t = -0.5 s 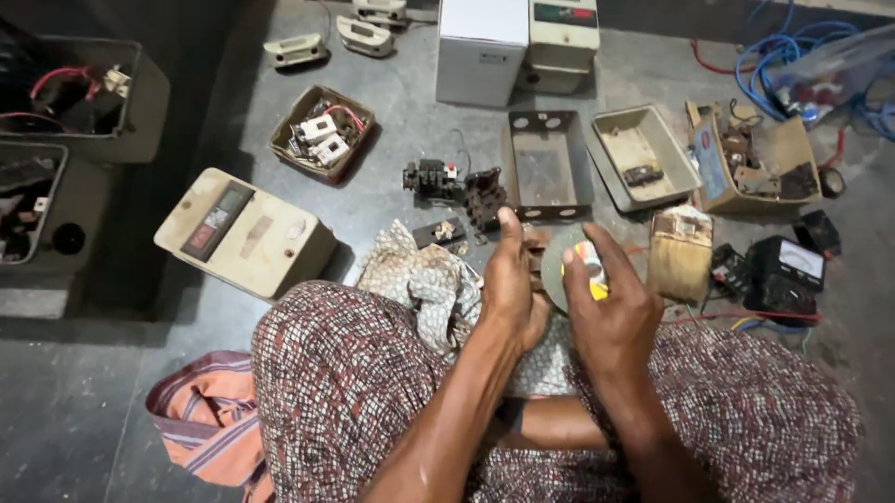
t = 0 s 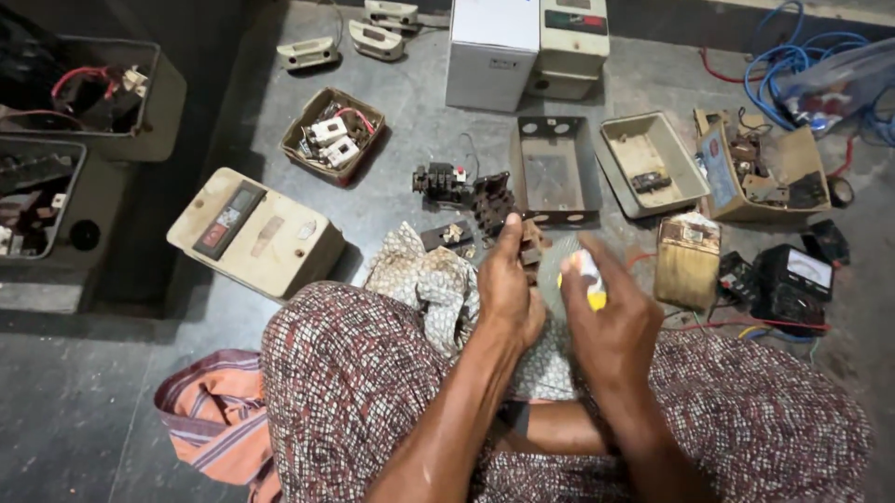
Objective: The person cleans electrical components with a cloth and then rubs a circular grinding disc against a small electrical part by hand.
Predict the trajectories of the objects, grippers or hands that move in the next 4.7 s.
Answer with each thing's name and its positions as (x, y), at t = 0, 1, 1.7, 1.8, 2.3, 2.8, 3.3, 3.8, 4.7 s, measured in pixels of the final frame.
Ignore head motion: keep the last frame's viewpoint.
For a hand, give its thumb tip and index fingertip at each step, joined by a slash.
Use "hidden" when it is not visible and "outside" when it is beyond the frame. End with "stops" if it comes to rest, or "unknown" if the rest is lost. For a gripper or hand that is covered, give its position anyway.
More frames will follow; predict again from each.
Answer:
grey-green grinding disc with yellow label: (576, 278) (575, 267) (562, 266) (558, 265) (553, 264) (561, 282) (562, 284) (565, 276) (566, 275)
left hand: (509, 222)/(536, 235) (499, 220)/(522, 225) (507, 219)/(529, 232) (502, 222)/(528, 228) (498, 223)/(521, 233) (489, 222)/(509, 233) (488, 225)/(509, 233) (493, 226)/(512, 233) (503, 229)/(524, 231)
right hand: (567, 270)/(586, 239) (573, 255)/(587, 221) (555, 259)/(565, 223) (558, 258)/(567, 223) (552, 260)/(562, 224) (550, 268)/(568, 234) (555, 265)/(573, 233) (557, 255)/(577, 224) (570, 256)/(587, 225)

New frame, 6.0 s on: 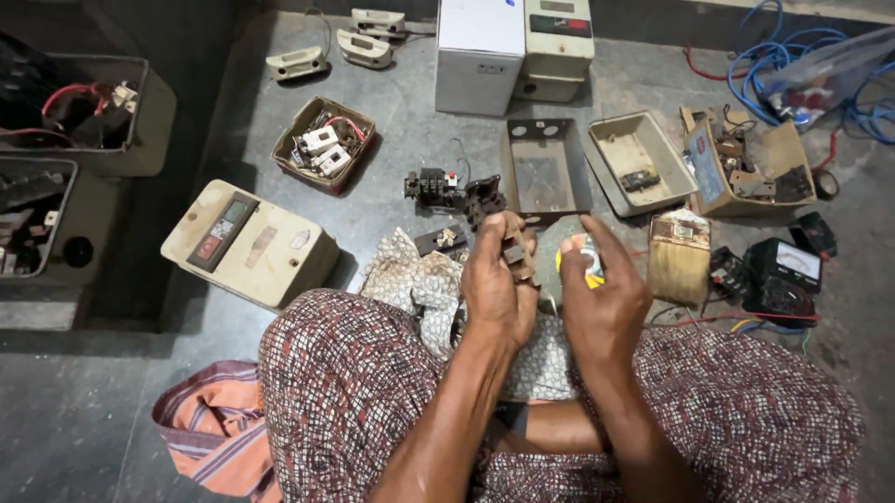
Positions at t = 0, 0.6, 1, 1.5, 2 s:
grey-green grinding disc with yellow label: (575, 263) (588, 283) (590, 286) (574, 281) (561, 268)
left hand: (493, 223)/(513, 225) (480, 217)/(509, 209) (495, 215)/(496, 216) (492, 226)/(513, 226) (493, 224)/(507, 235)
right hand: (570, 254)/(591, 225) (589, 273)/(595, 250) (591, 272)/(585, 266) (566, 265)/(592, 223) (548, 255)/(575, 213)

